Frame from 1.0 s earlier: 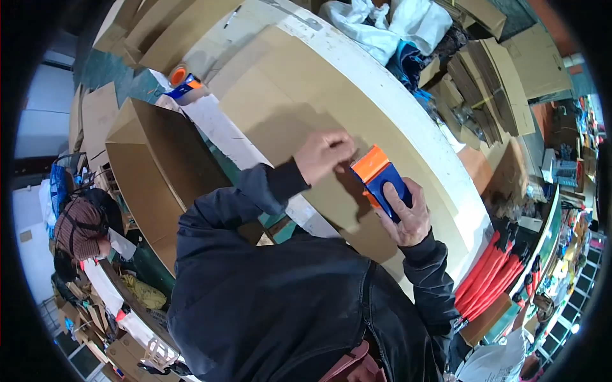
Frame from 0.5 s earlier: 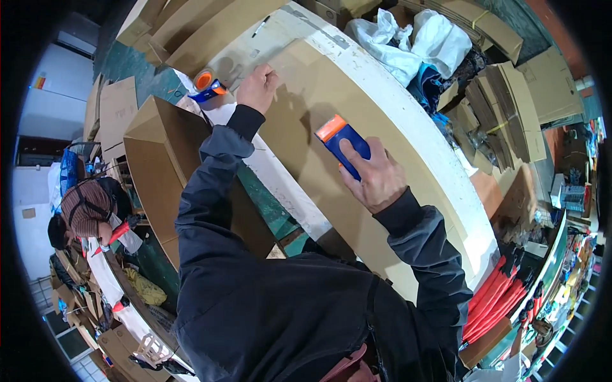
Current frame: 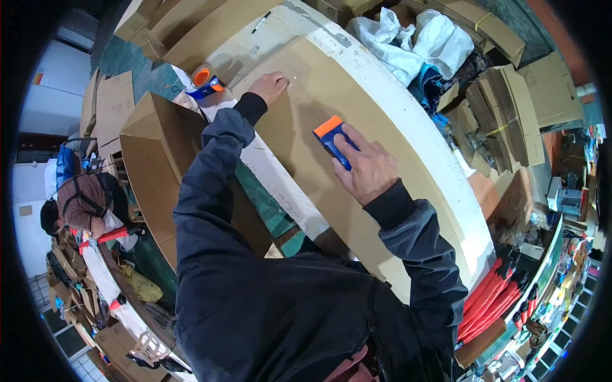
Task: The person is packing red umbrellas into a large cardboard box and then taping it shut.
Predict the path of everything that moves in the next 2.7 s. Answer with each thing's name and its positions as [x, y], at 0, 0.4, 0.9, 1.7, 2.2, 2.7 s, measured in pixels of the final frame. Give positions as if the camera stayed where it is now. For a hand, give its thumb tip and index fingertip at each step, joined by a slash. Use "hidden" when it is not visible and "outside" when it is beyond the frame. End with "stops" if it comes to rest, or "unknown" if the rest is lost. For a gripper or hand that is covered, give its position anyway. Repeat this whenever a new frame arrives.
blue and orange tape dispenser: [336, 140] [342, 144] [423, 258] [445, 308] [442, 289] [459, 326]
long flattened cardboard box: [339, 158] [339, 158] [339, 158] [339, 158] [339, 158] [362, 140]
left hand: [286, 82]/[282, 82] [316, 97]/[312, 72] [308, 89]/[304, 63] [285, 73]/[279, 53] [284, 74]/[278, 53] [251, 37]/[251, 40]
right hand: [339, 164]/[340, 141] [343, 163]/[344, 143] [424, 275]/[428, 259] [446, 324]/[449, 314] [441, 292]/[448, 288] [462, 305]/[471, 295]

